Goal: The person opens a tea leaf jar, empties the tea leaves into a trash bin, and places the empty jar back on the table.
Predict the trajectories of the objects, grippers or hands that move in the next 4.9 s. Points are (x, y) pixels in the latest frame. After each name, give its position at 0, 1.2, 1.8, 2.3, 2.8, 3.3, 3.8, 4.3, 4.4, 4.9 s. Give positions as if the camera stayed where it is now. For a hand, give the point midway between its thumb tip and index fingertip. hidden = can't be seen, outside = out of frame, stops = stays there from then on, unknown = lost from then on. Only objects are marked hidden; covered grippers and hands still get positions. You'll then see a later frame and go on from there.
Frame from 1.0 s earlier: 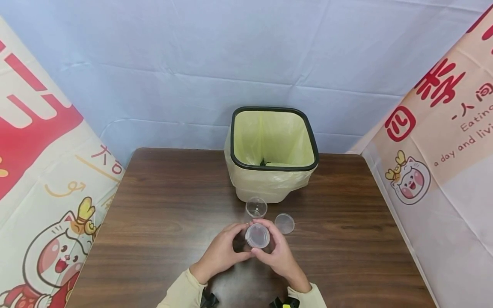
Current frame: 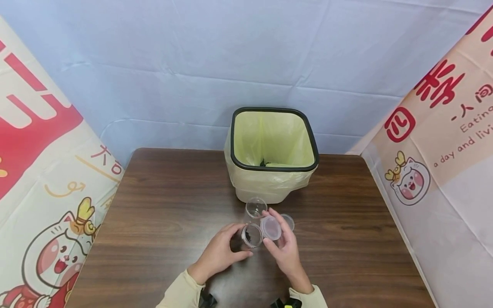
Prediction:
clear plastic tea jar: (249, 239) (241, 238) (237, 234) stops
round translucent jar lid: (270, 228) (278, 229) (290, 228) (285, 237) (284, 242) (283, 246) (284, 245) stops
left hand: (257, 239) (250, 238) (246, 236) stops
right hand: (272, 224) (282, 225) (296, 229) (290, 236) (289, 241) stops

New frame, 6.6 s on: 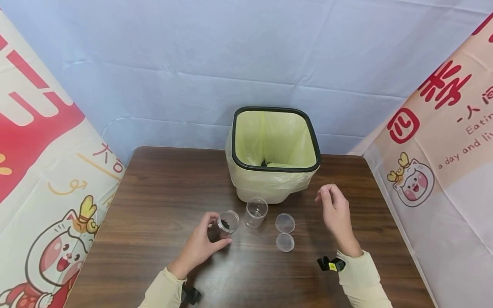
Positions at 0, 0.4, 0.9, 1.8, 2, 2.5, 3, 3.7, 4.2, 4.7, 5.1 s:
clear plastic tea jar: (224, 225) (213, 225) (195, 214) (185, 195) (185, 183) (187, 170) (197, 155) (213, 144) (226, 135) (237, 130) (243, 127)
left hand: (231, 229) (220, 228) (203, 218) (193, 199) (193, 189) (193, 174) (202, 158) (216, 145) (228, 135) (237, 128) (243, 125)
right hand: (327, 191) (329, 177) (326, 166) (320, 163) stops

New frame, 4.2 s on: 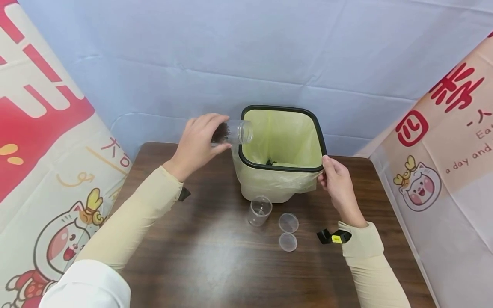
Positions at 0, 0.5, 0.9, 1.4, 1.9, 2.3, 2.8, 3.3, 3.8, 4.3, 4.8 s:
clear plastic tea jar: (233, 133) (245, 127) (250, 125) (255, 125) (256, 128) (255, 130) (255, 133) (258, 135) (259, 136) (257, 133) (256, 129)
left hand: (235, 133) (245, 125) (251, 123) (254, 115) (251, 115) (252, 117) (257, 119) (262, 120) (265, 120) (262, 118) (257, 114)

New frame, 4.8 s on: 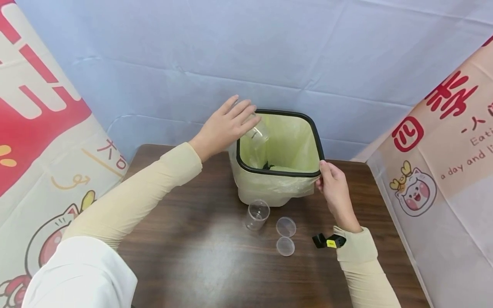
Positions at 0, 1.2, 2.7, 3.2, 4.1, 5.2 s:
clear plastic tea jar: (254, 133) (251, 126) (225, 133) (224, 146) (214, 164) (217, 188)
left hand: (255, 118) (250, 120) (231, 133) (230, 146) (224, 165) (228, 191)

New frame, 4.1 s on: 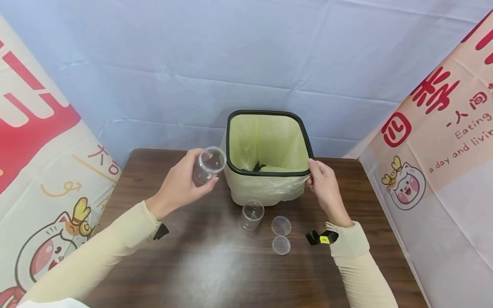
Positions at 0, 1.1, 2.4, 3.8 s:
clear plastic tea jar: (208, 166) (212, 190) (231, 225) (248, 241)
left hand: (218, 166) (223, 192) (242, 225) (258, 241)

